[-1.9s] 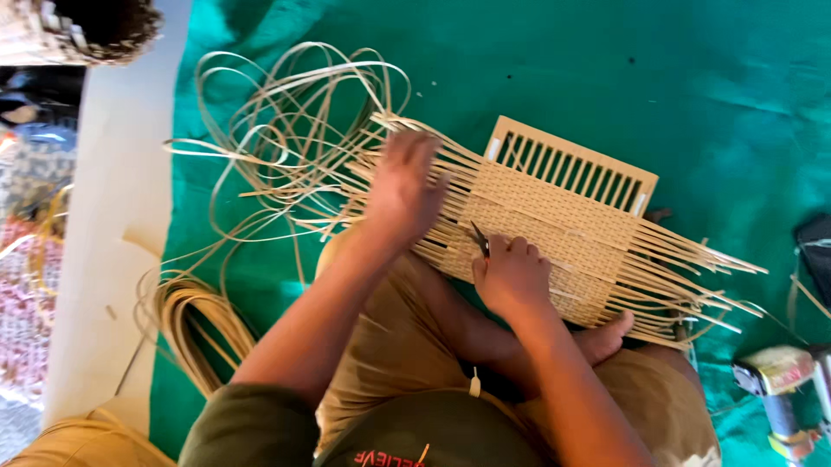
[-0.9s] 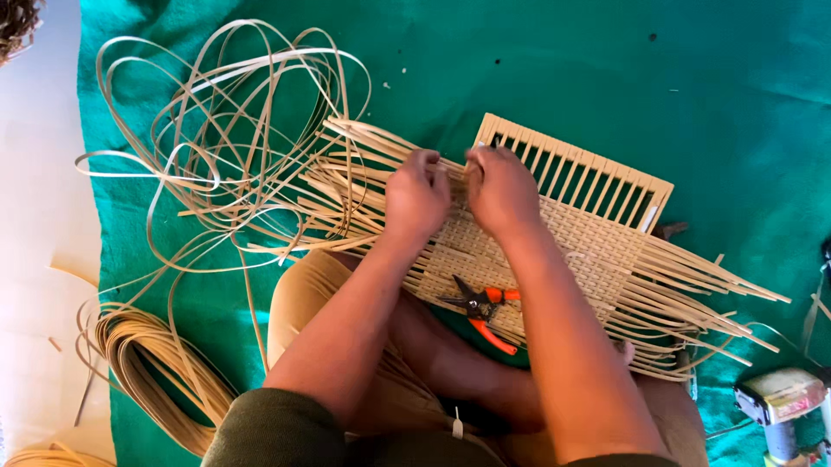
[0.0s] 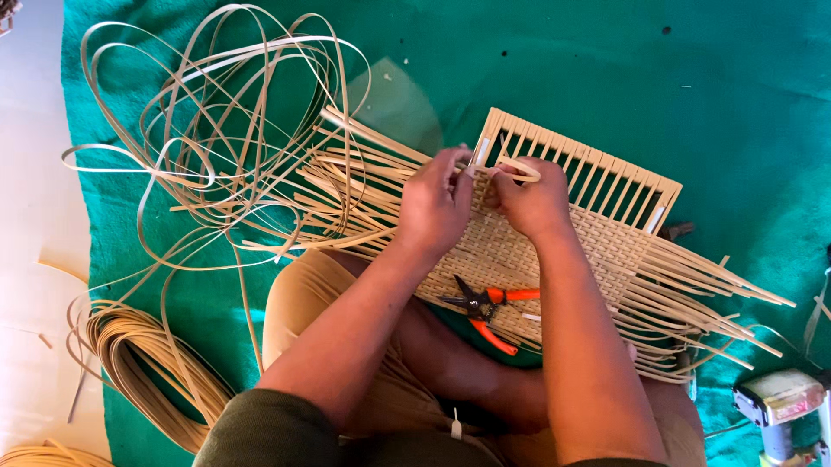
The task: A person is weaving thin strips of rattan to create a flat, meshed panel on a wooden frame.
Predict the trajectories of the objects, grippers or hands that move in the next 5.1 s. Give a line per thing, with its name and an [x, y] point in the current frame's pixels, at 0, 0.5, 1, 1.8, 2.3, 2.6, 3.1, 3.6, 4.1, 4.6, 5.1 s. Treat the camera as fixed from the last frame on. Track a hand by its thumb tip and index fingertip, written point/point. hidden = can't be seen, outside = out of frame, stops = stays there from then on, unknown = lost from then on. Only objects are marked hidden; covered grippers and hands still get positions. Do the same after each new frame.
short rattan strip: [491, 170] [509, 174] [571, 206] [504, 171] [568, 198] [554, 213] [658, 238] [658, 241] [660, 241] [637, 232] [642, 212]
left hand: [469, 169]/[469, 158] [475, 164]/[464, 166] [555, 204]/[553, 197] [488, 169]/[475, 174] [510, 201]/[513, 179] [505, 210]/[508, 186] [606, 244]/[626, 213] [630, 268]/[663, 234] [654, 262]/[661, 242] [637, 229]/[619, 238] [641, 202]/[640, 201]
right hand: [494, 173]/[491, 177] [509, 182]/[501, 183] [577, 206]/[571, 202] [519, 167]/[515, 173] [612, 205]/[602, 223] [598, 237]/[591, 244] [698, 251]/[685, 246] [662, 241]/[670, 240] [671, 245]/[672, 266] [649, 233]/[656, 250] [656, 223]/[650, 224]

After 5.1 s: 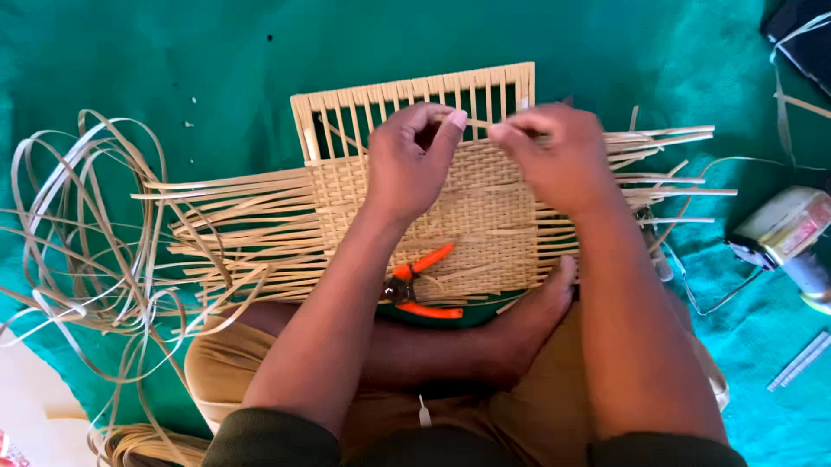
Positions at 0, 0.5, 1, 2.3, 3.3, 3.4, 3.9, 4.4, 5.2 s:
short rattan strip: [478, 123] [497, 131] [456, 132] [416, 161] hidden hidden hidden hidden hidden
long rattan strip: hidden hidden hidden [253, 301] [362, 325] [365, 321] [393, 236] [15, 422] outside
loose tangle of rattan: [88, 233] [88, 233] [88, 233] [88, 233] [88, 233] [88, 233] [106, 277] [123, 389] outside
left hand: [457, 118]/[461, 115] [474, 131]/[470, 140] [421, 143]/[418, 164] [252, 321]/[243, 302] [277, 330]/[269, 309] [255, 308]/[214, 278] [179, 306]/[140, 296] [202, 419]/[202, 416] outside
right hand: [498, 126]/[495, 130] [527, 132]/[521, 138] [490, 158]/[490, 129] [431, 319]/[412, 259] [375, 313]/[392, 236] [384, 305]/[384, 245] [415, 242]/[407, 237] outside outside

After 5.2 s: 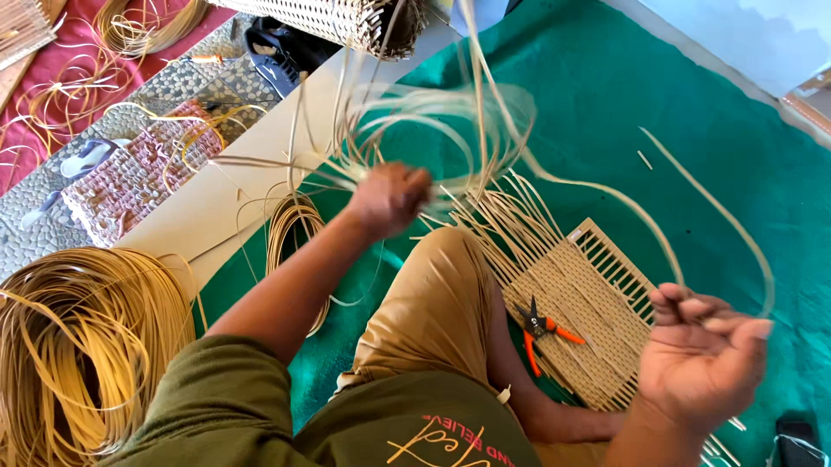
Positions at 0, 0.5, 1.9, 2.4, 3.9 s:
long rattan strip: [656, 233] [598, 250] [464, 255] [522, 307] [568, 323]
loose tangle of rattan: [415, 143] [376, 191] [380, 176] stops
left hand: [412, 198]/[418, 194] [441, 262]/[434, 212] [402, 276]/[410, 277] [559, 333]/[557, 309] [555, 320]/[544, 312]
right hand: [758, 327]/[705, 333] [695, 328]/[651, 347] [724, 369]/[737, 343] [553, 340]/[551, 315] [587, 337]/[581, 336]

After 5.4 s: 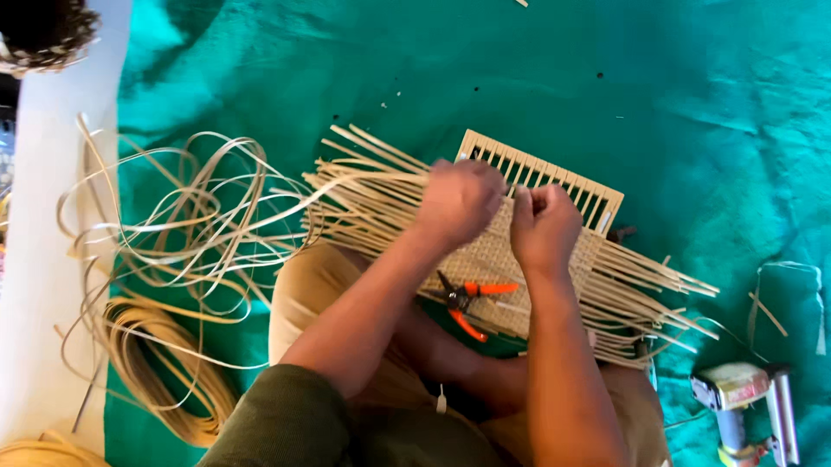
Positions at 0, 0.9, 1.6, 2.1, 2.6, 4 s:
long rattan strip: [509, 192] [452, 162] [457, 163] [455, 166] [460, 162] [474, 163]
left hand: [500, 193]/[492, 188] [439, 157]/[433, 165] [443, 158]/[438, 168] [431, 159]/[424, 170] [430, 157]/[424, 167] [435, 156]/[428, 163]
right hand: [527, 190]/[525, 200] [456, 187]/[462, 182] [466, 165]/[461, 167] [479, 170]/[486, 177] [477, 177]/[481, 180] [515, 166]/[520, 177]

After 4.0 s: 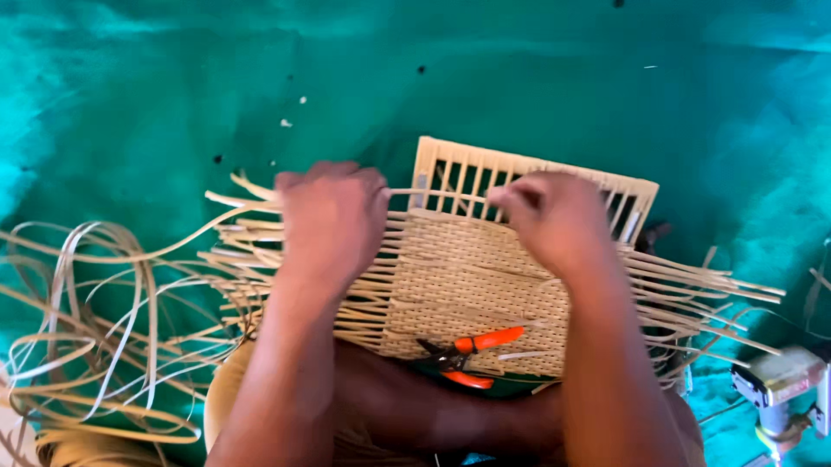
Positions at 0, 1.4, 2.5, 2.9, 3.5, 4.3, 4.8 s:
long rattan strip: [439, 193] [452, 191] [476, 195] [495, 196] [508, 197] [514, 199] [519, 198]
left hand: [381, 193]/[373, 204] [369, 190]/[369, 197] [373, 191]/[382, 188] [398, 189]/[405, 187] [395, 192]/[401, 193] [395, 185]/[391, 184] [395, 185]/[392, 186]
right hand: [500, 191]/[509, 202] [536, 203]/[551, 210] [575, 212]/[596, 228] [586, 208]/[586, 219] [612, 213]/[610, 216] [617, 219]/[620, 240] [626, 217]/[630, 227]

